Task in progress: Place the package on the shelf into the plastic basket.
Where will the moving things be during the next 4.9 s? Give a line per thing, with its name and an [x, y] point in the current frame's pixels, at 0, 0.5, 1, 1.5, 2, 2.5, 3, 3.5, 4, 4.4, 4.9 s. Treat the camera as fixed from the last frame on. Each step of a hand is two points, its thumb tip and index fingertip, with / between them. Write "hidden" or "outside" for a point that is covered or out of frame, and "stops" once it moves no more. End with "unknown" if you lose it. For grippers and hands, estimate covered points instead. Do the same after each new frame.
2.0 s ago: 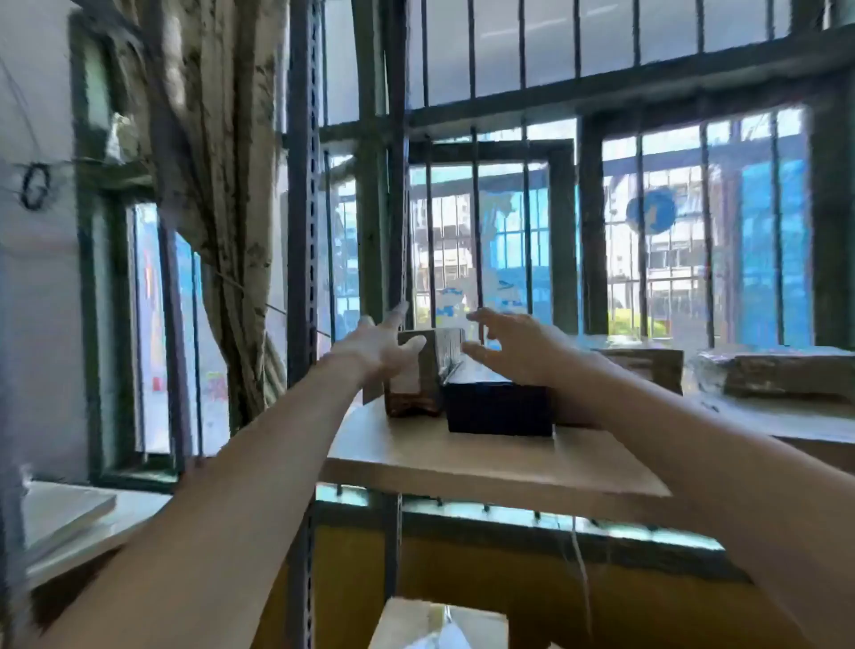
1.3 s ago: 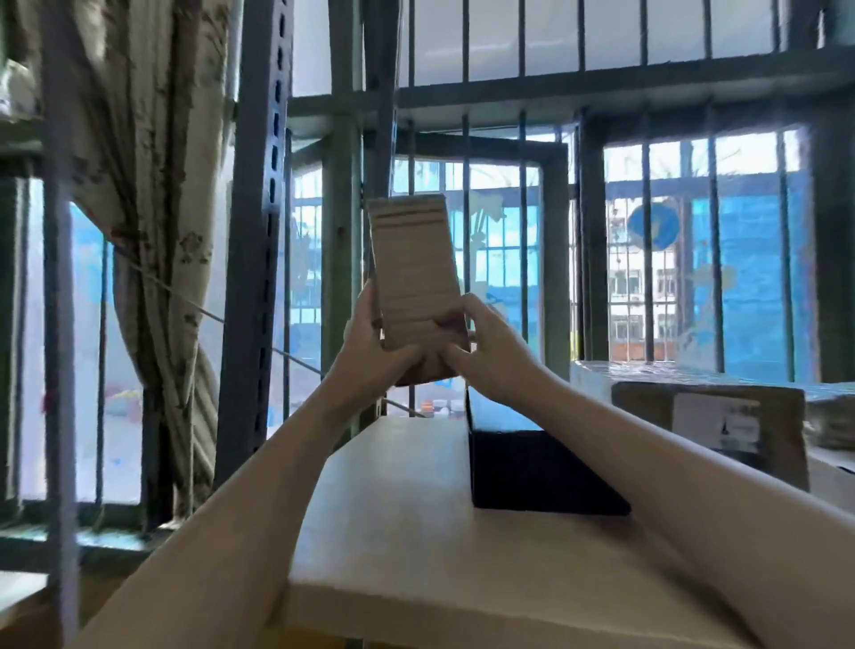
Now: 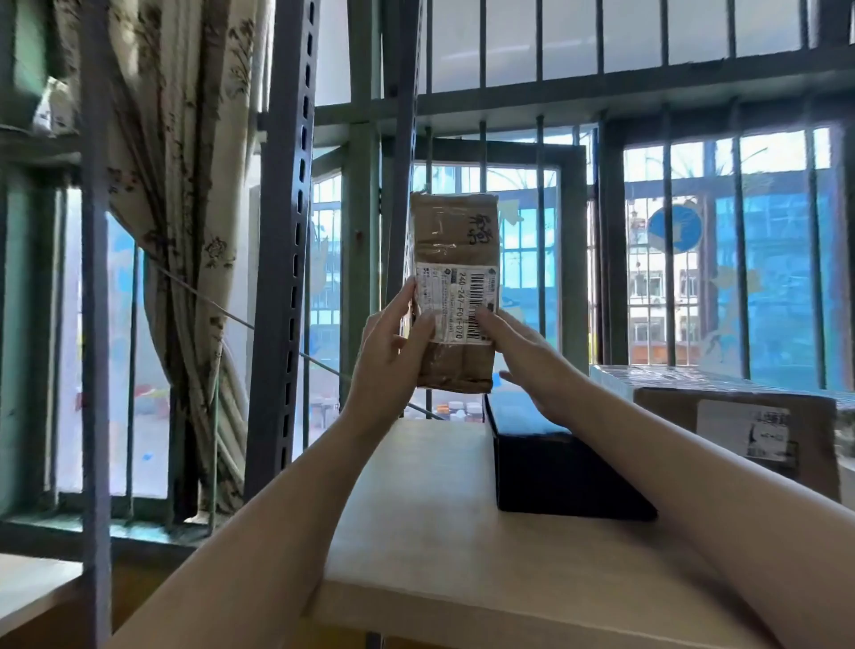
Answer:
narrow brown cardboard box: [454, 292] [415, 368] [424, 420] [400, 392] stops
black box with white label: [561, 464] [561, 464] [570, 462] [577, 385] [566, 306] [549, 290] outside hidden hidden hidden hidden
left hand: [428, 311]/[417, 271] [401, 328]/[397, 317] [463, 333]/[464, 316] [550, 341]/[542, 331] [534, 344]/[482, 260] [493, 298]/[463, 254] unknown
right hand: [472, 308]/[453, 302] [451, 359]/[446, 341] [473, 424]/[480, 415] [605, 353]/[575, 301] [591, 339]/[608, 280] [590, 330]/[605, 258] outside unknown

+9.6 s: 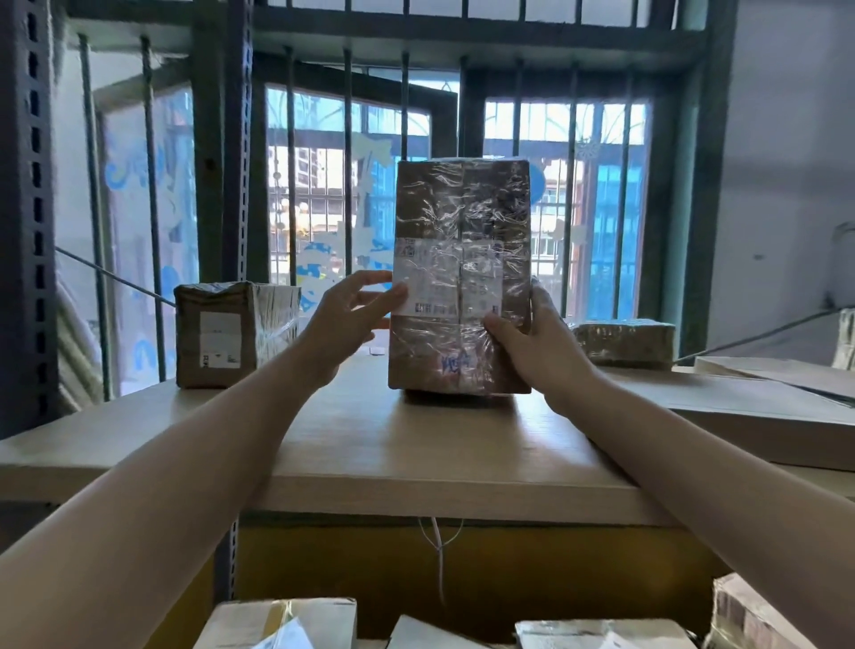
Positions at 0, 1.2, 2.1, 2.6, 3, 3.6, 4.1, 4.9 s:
large tape-wrapped brown box: [461, 276] [431, 350] stops
small tape-wrapped brown parcel: [624, 344] [624, 344] [621, 343] [644, 306] [631, 327] [664, 295] outside hidden
left hand: [406, 282]/[401, 280] [411, 315]/[393, 294] [604, 310]/[582, 327] [606, 314]/[620, 271] [610, 281]/[593, 267] [606, 285]/[586, 294] [773, 187]/[750, 174] outside
right hand: [484, 312]/[503, 290] [472, 305]/[487, 255] [649, 319]/[640, 329] [718, 255]/[683, 284] [692, 282]/[661, 277] [705, 292]/[723, 289] outside unknown

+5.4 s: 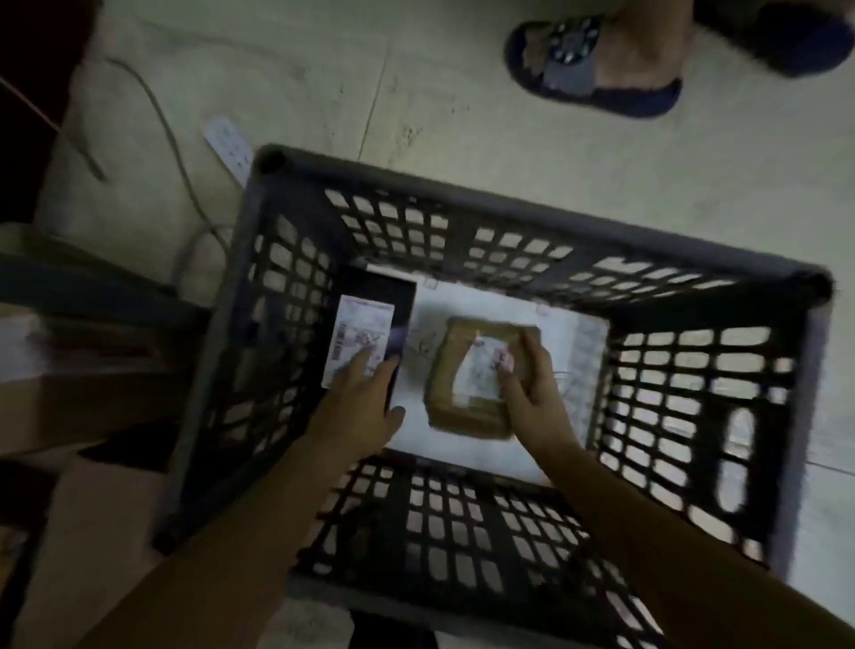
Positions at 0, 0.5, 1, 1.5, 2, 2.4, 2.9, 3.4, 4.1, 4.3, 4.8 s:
small tape-wrapped brown parcel: [481, 377] [468, 328] [472, 337] stops
left hand: [405, 405]/[392, 348] [385, 413]/[379, 354] [371, 469]/[352, 410] unknown
right hand: [495, 364]/[514, 325] [471, 371]/[489, 309] [517, 471]/[517, 414] unknown

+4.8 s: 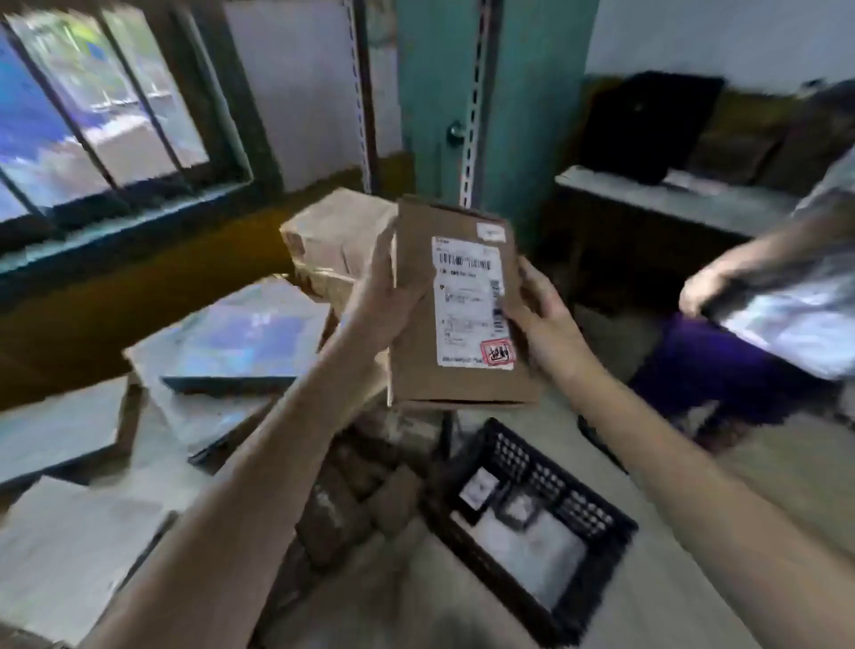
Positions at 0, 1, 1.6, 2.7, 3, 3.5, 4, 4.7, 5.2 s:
flat brown mailer box: [457, 305] [520, 523] [488, 493] stops
left hand: [426, 269]/[400, 219] [503, 525]/[501, 511] [480, 533]/[487, 493] [511, 431]/[503, 416] [371, 341]/[348, 307] unknown
right hand: [493, 295]/[509, 258] [536, 523]/[547, 518] [500, 511]/[505, 504] [520, 463]/[506, 451] [386, 380]/[357, 353] outside outside outside outside

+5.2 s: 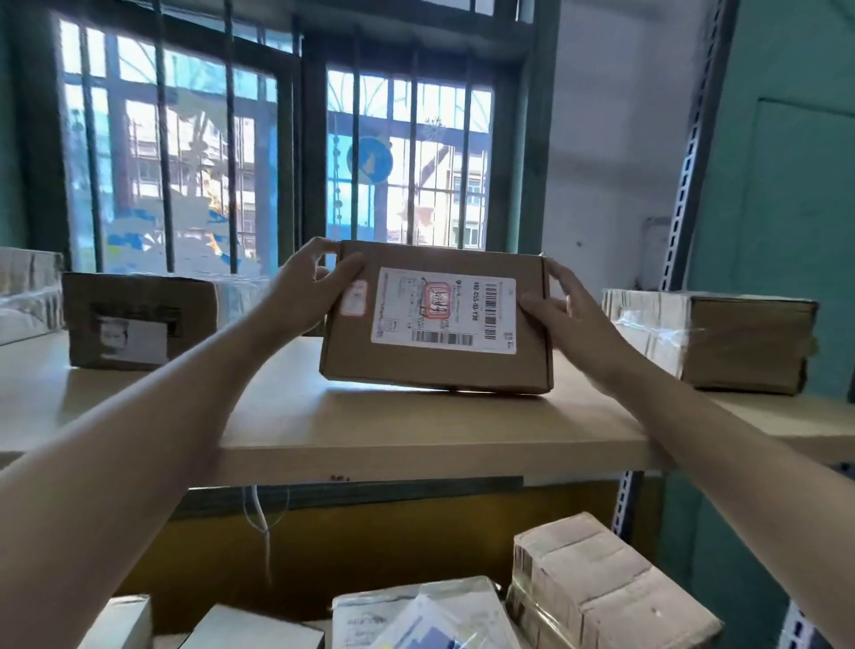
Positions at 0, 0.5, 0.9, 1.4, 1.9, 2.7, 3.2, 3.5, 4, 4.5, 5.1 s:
flat brown mailer box: [437, 317] [498, 361] outside outside outside outside outside outside hidden hidden hidden
brown carton with clear tape: [711, 340] [711, 340] [711, 340] [711, 340] [711, 340] [711, 340] [711, 340] [711, 340] [711, 340] [677, 333] [496, 309]
left hand: [364, 254]/[355, 251] [409, 300]/[383, 321] [806, 577]/[813, 467] outside outside outside outside outside [457, 499]/[470, 421] [533, 330]/[535, 292] [473, 344]/[459, 264]
right hand: [519, 291]/[530, 252] [573, 324]/[561, 303] outside/[805, 498] outside outside outside outside outside [578, 507]/[570, 424] [698, 333]/[742, 281] [562, 293]/[570, 290]

